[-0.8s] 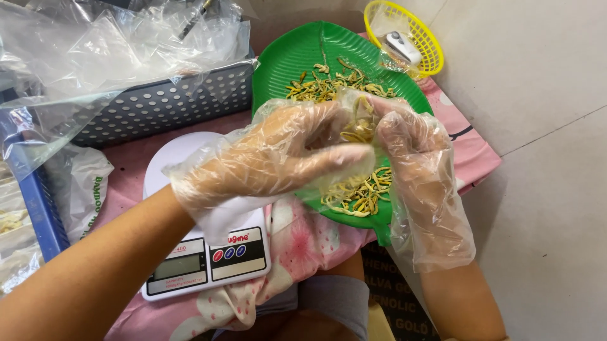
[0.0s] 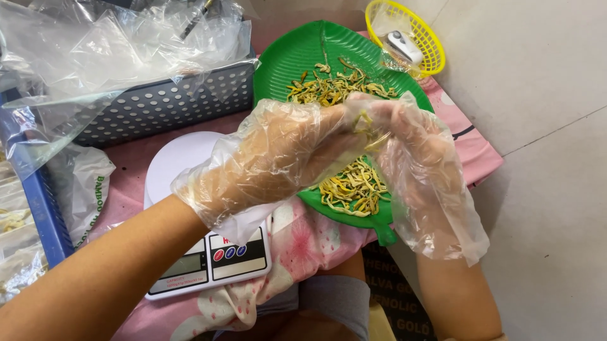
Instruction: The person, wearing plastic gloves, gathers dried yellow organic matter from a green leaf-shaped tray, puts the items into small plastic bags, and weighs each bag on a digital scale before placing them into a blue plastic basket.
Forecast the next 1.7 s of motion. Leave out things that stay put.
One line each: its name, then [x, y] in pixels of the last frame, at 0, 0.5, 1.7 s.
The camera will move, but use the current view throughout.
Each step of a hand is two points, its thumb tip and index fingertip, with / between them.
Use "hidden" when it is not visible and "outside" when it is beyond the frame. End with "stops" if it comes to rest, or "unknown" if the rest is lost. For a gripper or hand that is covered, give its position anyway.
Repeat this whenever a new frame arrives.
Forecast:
small clear plastic bag with dried yellow strips: [362, 134] [353, 146] [372, 114]
left hand: [360, 144]/[344, 136] [343, 110]/[329, 125] [354, 151]/[332, 140]
right hand: [399, 111]/[365, 111] [391, 117]/[376, 117] [386, 119]/[371, 108]

